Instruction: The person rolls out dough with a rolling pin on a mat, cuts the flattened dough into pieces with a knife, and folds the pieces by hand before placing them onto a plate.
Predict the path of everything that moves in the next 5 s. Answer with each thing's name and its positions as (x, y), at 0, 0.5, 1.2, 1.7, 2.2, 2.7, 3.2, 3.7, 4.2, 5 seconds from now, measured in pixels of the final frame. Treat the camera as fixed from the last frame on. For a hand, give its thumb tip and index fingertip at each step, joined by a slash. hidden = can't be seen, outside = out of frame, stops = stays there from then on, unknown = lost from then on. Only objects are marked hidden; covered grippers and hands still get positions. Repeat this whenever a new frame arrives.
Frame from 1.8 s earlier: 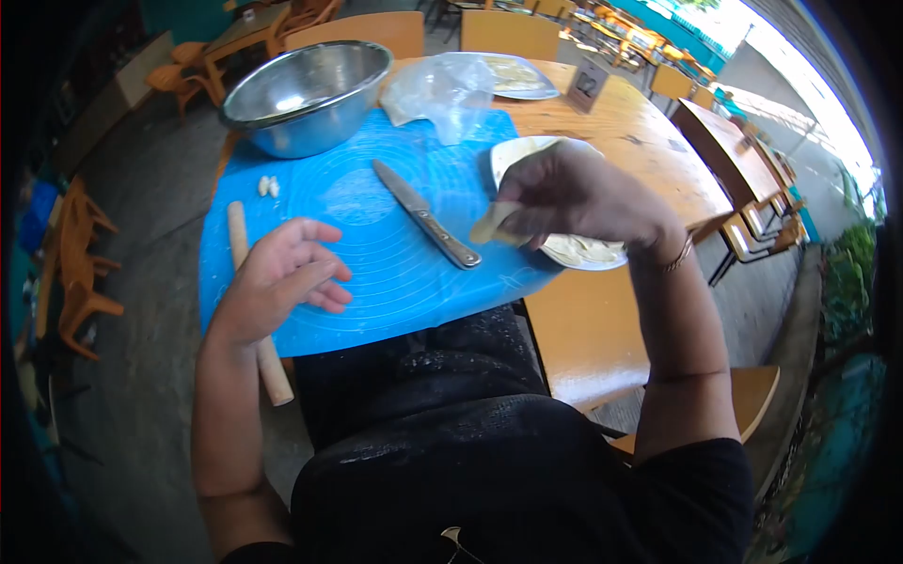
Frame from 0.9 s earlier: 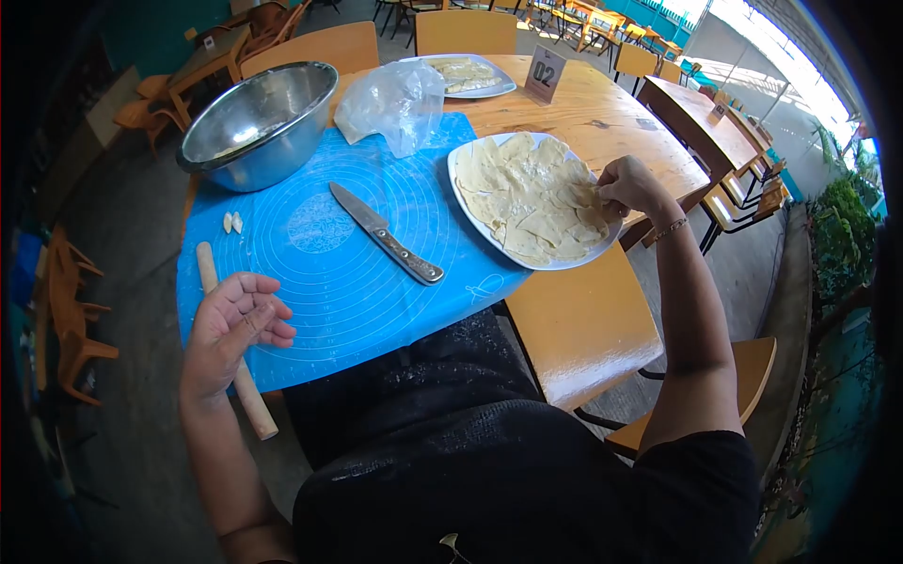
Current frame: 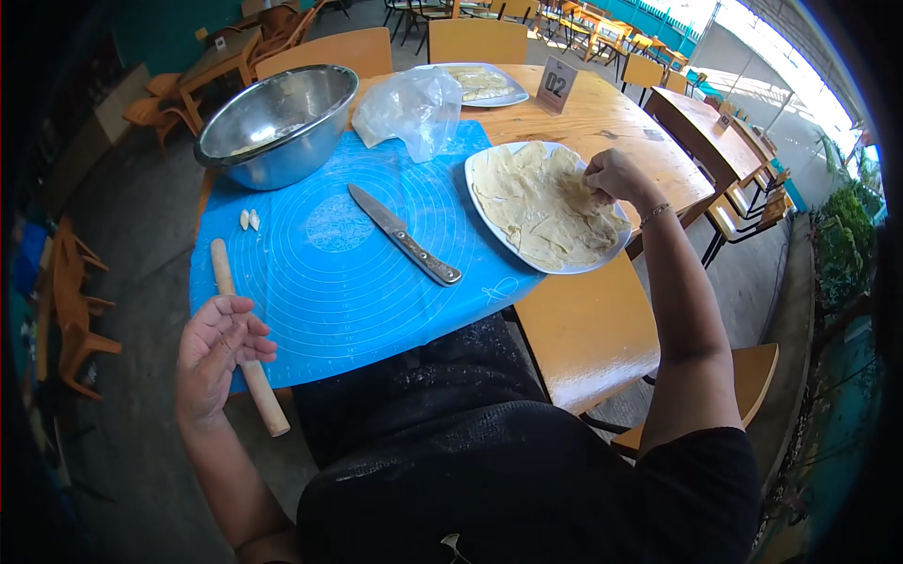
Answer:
wooden rolling pin: (243, 343) (243, 343) (239, 341) (205, 300) (453, 112) (449, 165) (521, 141) (621, 172) (607, 160) (639, 140)
left hand: (236, 316)/(249, 299) (242, 286)/(232, 281) (239, 313)/(204, 295) (201, 273)/(163, 248) (368, 245)/(340, 228) (411, 291)/(373, 226) (397, 156)/(394, 160) (424, 158)/(406, 144) (410, 151)/(411, 144) (466, 193)/(451, 156)
right hand: (584, 176)/(587, 181) (590, 182)/(594, 178) (598, 160)/(608, 153) (346, 278)/(348, 238) (441, 202)/(434, 193) (442, 214)/(448, 207) (518, 195)/(515, 182) (617, 196)/(623, 204) (602, 192)/(610, 205) (631, 177)/(646, 190)

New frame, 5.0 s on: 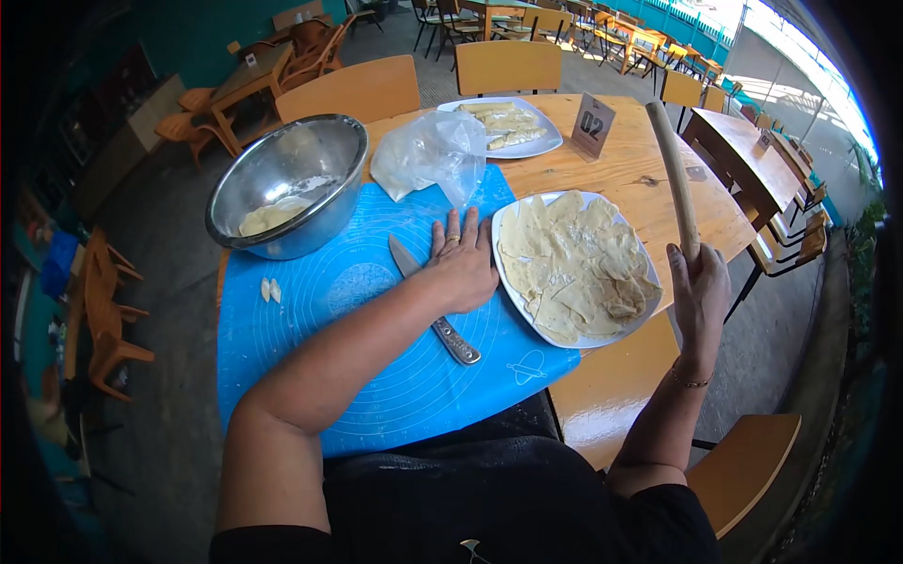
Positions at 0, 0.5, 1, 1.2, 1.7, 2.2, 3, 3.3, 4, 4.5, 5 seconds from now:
wooden rolling pin: (683, 197) (503, 261) (469, 277) stops
left hand: (494, 259)/(479, 214) (397, 289)/(400, 262) (349, 362)/(343, 336) (348, 361)/(340, 334) (334, 335)/(329, 320) (291, 305)/(287, 301) (302, 310)/(299, 307) (303, 314)/(301, 311) (255, 310)/(251, 307) (261, 318)/(256, 315) (210, 313)/(216, 308)
right hand: (672, 247)/(687, 260) (545, 334)/(533, 279) (469, 276)/(455, 247) (498, 165)/(486, 162) (410, 155)/(413, 153) (434, 143)/(433, 139) (425, 156)/(420, 144) (430, 135)/(419, 134) (308, 345)/(302, 295) (341, 373)/(337, 308) (328, 392)/(316, 330)

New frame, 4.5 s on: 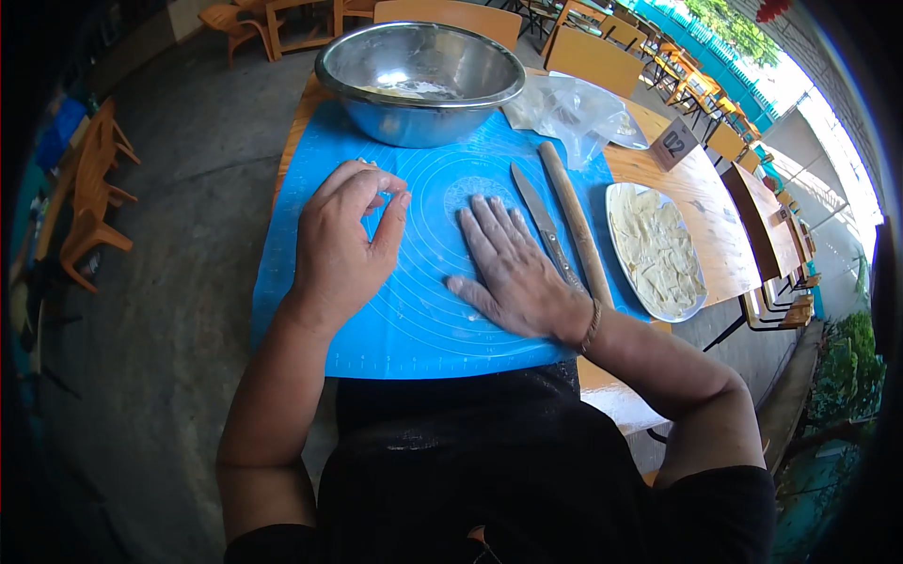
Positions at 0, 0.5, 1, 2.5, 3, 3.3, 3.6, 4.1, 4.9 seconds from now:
wooden rolling pin: (578, 226) (578, 226) (578, 226) (578, 225) (481, 225) (413, 261) (426, 259) (418, 238) (434, 266)
small dough piece: (375, 172) (375, 172) hidden (481, 250) (449, 285) (449, 285) (437, 280) (427, 250) (435, 273)
left hand: (404, 191)/(398, 185) (324, 164)/(323, 164) (391, 166)/(366, 158) (483, 246)/(473, 228) (374, 195)/(362, 193) (338, 158)/(341, 162) (404, 219)/(370, 192) (394, 182)/(340, 151) (417, 231)/(361, 183)
right hand: (447, 285)/(460, 214) (430, 304)/(432, 230) (398, 302)/(403, 230) (582, 229)/(583, 219) (538, 261)/(527, 226) (472, 273)/(453, 247) (454, 271)/(447, 243) (428, 201)/(450, 164) (447, 256)/(465, 189)

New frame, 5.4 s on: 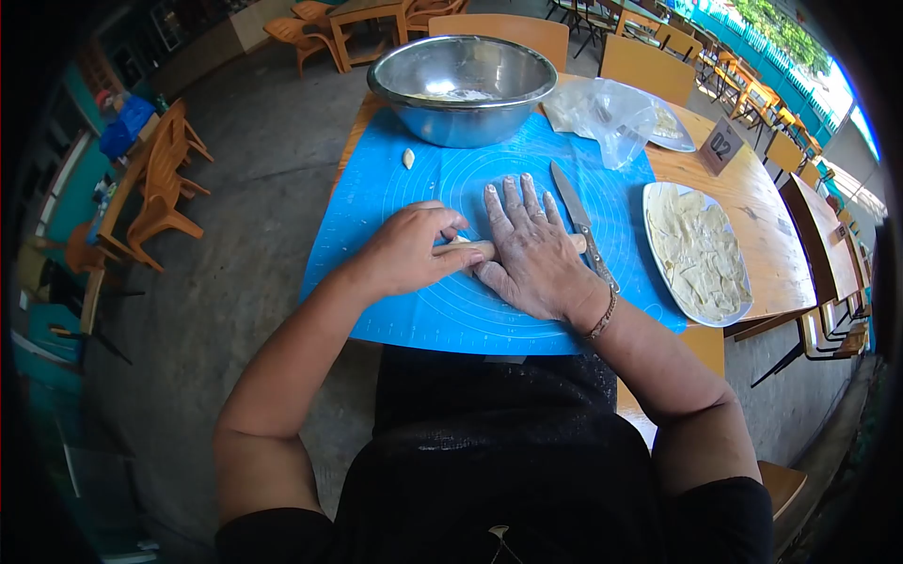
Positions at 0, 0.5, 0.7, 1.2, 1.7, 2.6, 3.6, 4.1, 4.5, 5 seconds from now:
wooden rolling pin: (463, 254) (466, 256) (466, 260) (471, 291) (521, 287) (483, 247) (488, 260) (483, 264) (481, 242) (478, 249)
kitchen knife: (583, 226) (583, 226) (583, 226) (583, 226) (583, 226) (583, 226) (581, 228) (583, 171) stops
small dough piece: (461, 244) (463, 249) (462, 250) (462, 256) (472, 194) (476, 260) (486, 247) (486, 247) (482, 252) (481, 253)
left hand: (469, 253)/(461, 221) (467, 235)/(459, 234) (467, 231)/(459, 229) (468, 235)/(459, 228) (470, 191)/(463, 183) (450, 212)/(432, 182) (457, 243)/(428, 193) (452, 242)/(432, 195) (455, 205)/(417, 172) unknown
right hand: (472, 256)/(497, 185) (480, 267)/(498, 188) (481, 281)/(502, 200) (509, 330)/(516, 255) (601, 278)/(585, 253) (515, 240)/(506, 221) (571, 230)/(587, 208) (533, 194)/(554, 191) unknown

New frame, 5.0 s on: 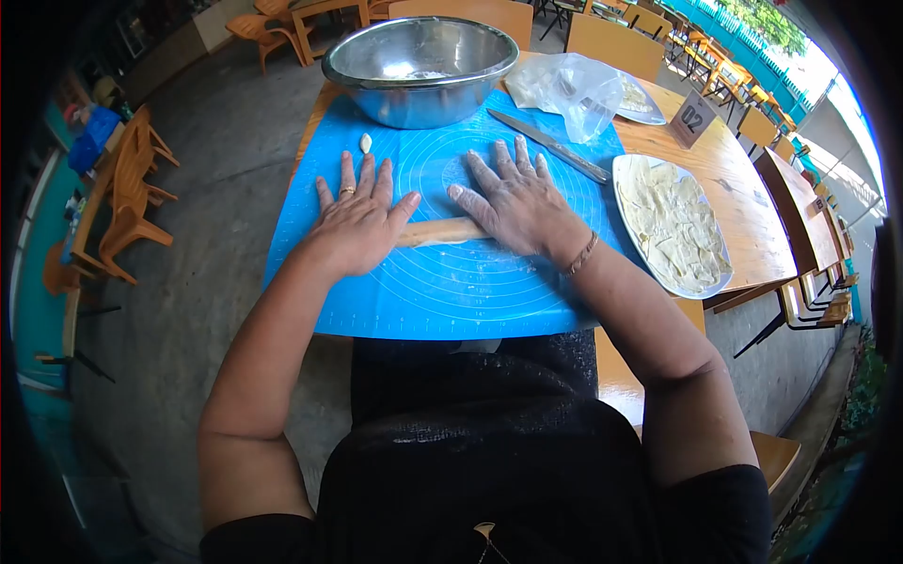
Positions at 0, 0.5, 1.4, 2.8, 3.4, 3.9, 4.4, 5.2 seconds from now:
wooden rolling pin: (442, 231) (440, 248) (443, 254) (436, 228) (433, 247) (429, 245) (429, 235) (423, 262)
right hand: (454, 192)/(479, 148) (459, 215)/(480, 161) (461, 234)/(487, 169) (440, 173)/(457, 144) (443, 210)/(463, 156) (437, 205)/(463, 148) (432, 190)/(461, 139) (452, 244)/(469, 178)

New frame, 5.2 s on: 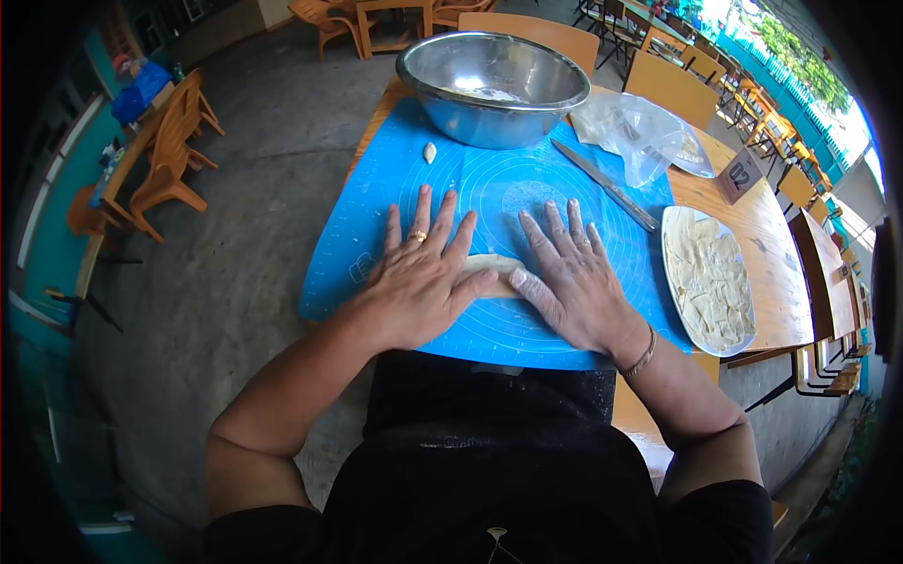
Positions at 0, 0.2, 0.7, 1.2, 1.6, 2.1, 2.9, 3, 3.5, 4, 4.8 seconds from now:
wooden rolling pin: (476, 283) (482, 266) (482, 267) (481, 276) (484, 287) (486, 298) (506, 350) (515, 358) (600, 323) (521, 244) (513, 256)
small dough piece: (491, 268) (494, 265) (495, 267) (501, 267) (500, 273) (496, 274) (529, 274) (535, 260) (523, 263) (511, 269) (502, 272)
left hand: (488, 268)/(463, 205) (490, 235)/(454, 183) (490, 235)/(452, 186) (488, 249)/(457, 197) (491, 269)/(463, 209) (490, 273)/(445, 182) (519, 260)/(514, 247) (532, 241)/(527, 227) (507, 244)/(493, 216) (478, 175)/(473, 171) (532, 197)/(518, 174)
right hand: (509, 272)/(532, 208) (509, 236)/(529, 188) unknown

